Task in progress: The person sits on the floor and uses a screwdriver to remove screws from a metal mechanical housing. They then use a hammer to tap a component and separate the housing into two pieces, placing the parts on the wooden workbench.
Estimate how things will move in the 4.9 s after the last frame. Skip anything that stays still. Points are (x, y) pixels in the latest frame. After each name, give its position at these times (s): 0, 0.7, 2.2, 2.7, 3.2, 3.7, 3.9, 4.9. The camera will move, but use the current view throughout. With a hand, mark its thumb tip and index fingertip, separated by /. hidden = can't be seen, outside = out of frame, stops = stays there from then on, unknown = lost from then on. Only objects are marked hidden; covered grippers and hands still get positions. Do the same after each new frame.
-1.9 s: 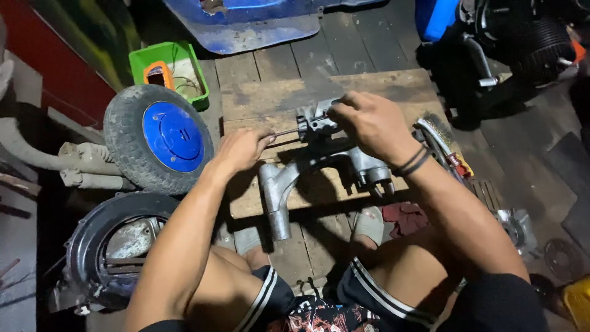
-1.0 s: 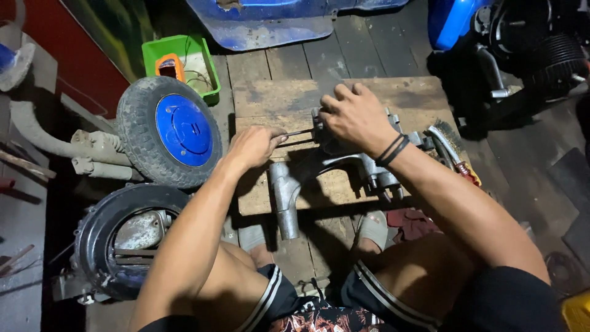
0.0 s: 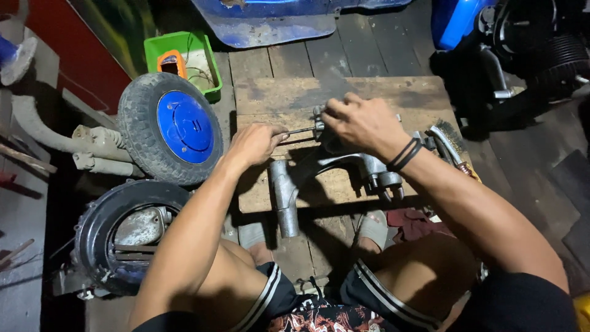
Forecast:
right hand: (339, 119)/(331, 115) (341, 119)/(339, 118) (332, 117)/(330, 116) (339, 119)/(345, 118) (331, 124)/(334, 122) (334, 125)/(339, 123) (344, 120)/(350, 118) (331, 120)/(336, 120)

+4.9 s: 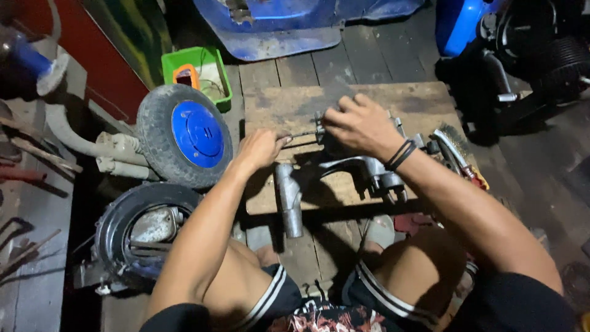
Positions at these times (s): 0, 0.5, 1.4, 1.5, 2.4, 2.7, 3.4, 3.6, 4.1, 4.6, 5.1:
grey metal engine housing: (346, 157) (347, 160) (344, 159) (342, 159) (345, 156) (345, 156) (346, 159) (346, 160) (342, 156) (330, 124) (302, 120)
small thin metal scraping tool: hidden hidden hidden hidden (409, 107) (408, 112) (429, 128) (398, 139) (376, 126) (374, 92) (329, 78)
left hand: (288, 141)/(281, 143) (289, 143)/(285, 144) (284, 143)/(285, 142) (285, 142)/(284, 142) (274, 147)/(267, 133) (263, 146)/(262, 137) (284, 152)/(281, 135) (288, 151)/(285, 143) (291, 144)/(289, 147) (305, 156)/(293, 169) (304, 166)/(298, 177)
right hand: (330, 125)/(335, 125) (343, 124)/(348, 124) (335, 124)/(339, 126) (325, 131)/(327, 131) (418, 115)/(419, 111) (416, 120)/(417, 113) (415, 131)/(420, 125) (391, 142)/(396, 142) (365, 127)/(354, 134) (354, 94)/(353, 103) (315, 88)/(316, 95)

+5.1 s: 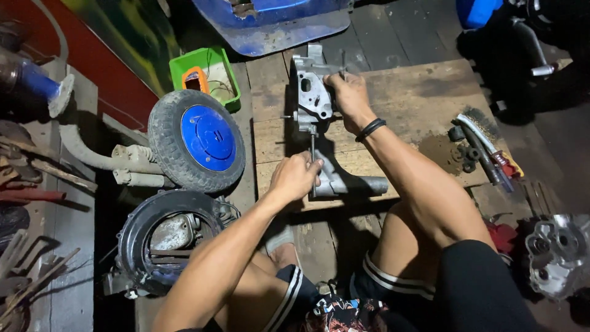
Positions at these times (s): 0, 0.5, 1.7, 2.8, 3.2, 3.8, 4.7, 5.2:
small thin metal scraping tool: (343, 66) (336, 86) (317, 134) hidden hidden hidden hidden hidden
left hand: (319, 165)/(314, 175) (314, 169)/(307, 177) (293, 135)/(295, 128) stops
right hand: (327, 79)/(329, 86) (322, 89)/(325, 98) (324, 137)/(323, 129) (320, 142)/(322, 135) (329, 129)/(322, 127) (328, 130)/(321, 131) (328, 129)/(324, 131) (326, 135)/(325, 131)

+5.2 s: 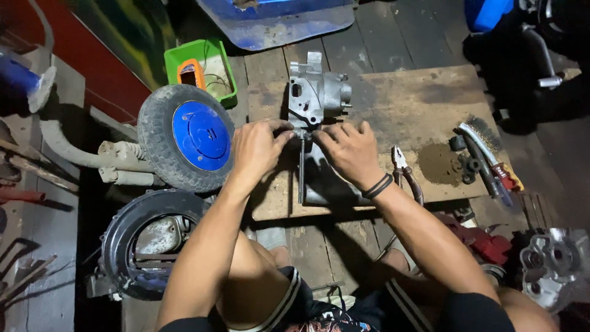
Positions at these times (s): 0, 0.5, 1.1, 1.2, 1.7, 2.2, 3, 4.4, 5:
right hand: (323, 136)/(322, 132) (327, 144)/(327, 139) (320, 137)/(320, 132) (322, 136)/(320, 132) (322, 135)/(320, 130) (318, 142)/(320, 133) (310, 142)/(313, 135) (320, 140)/(322, 135) (323, 145)/(325, 140)

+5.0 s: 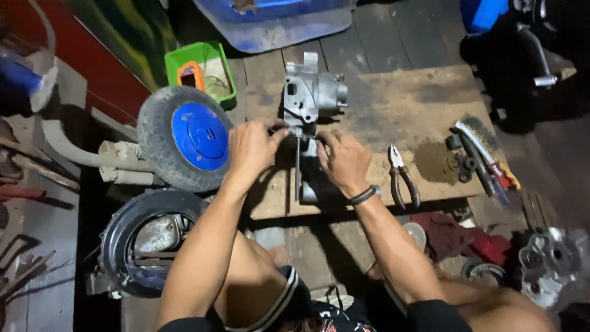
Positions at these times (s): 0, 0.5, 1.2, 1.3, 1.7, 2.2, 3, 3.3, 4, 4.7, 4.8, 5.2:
grey metal engine housing: (306, 115) (307, 114) (308, 117) (308, 117) (308, 115) (302, 118) (296, 117) (290, 119) (280, 121) stops
small thin metal scraping tool: (313, 138) (311, 141) (366, 150) (361, 152) (359, 164) (356, 168) (349, 176) (332, 185) (316, 194) (311, 198) (313, 196) (335, 176)
left hand: (282, 135)/(282, 129) (282, 134)/(283, 129) (290, 155)/(274, 153) (300, 170)/(281, 166) (304, 181)/(288, 173) (287, 189)/(280, 185) (265, 193)/(263, 194) (253, 194)/(252, 201) (248, 162)/(237, 171) (252, 169)/(233, 170) stops
right hand: (320, 144)/(322, 138) (315, 150)/(318, 142) (363, 154)/(365, 151) (361, 159)/(363, 155) (361, 169)/(361, 167) (361, 173)/(360, 169) (352, 181)/(350, 175) (341, 192)/(335, 185) (322, 199)/(318, 193) (315, 202)/(316, 195) (318, 201)/(318, 194) (342, 180)/(337, 174)

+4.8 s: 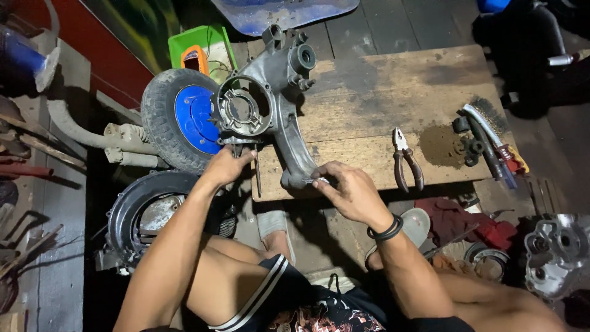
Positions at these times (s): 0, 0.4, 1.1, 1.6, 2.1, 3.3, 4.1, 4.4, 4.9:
small thin metal scraping tool: (313, 181) (335, 160) (341, 154) (342, 143) (338, 146) (354, 141) (320, 155) (308, 157) (298, 161)
left hand: (255, 155)/(237, 155) (254, 156)/(236, 155) (254, 158)/(234, 157) (253, 157)/(233, 155) (242, 157)/(237, 154) (244, 156)/(237, 155) (252, 161)/(229, 160) (256, 167)/(223, 156) (253, 170)/(221, 158)
right hand: (318, 185)/(318, 179) (342, 164)/(338, 158) (349, 161)/(346, 153) (347, 149)/(348, 143) (340, 150)/(341, 146) (357, 147)/(356, 142) (325, 157)/(325, 153) (314, 160)/(313, 155) (304, 164)/(302, 159)

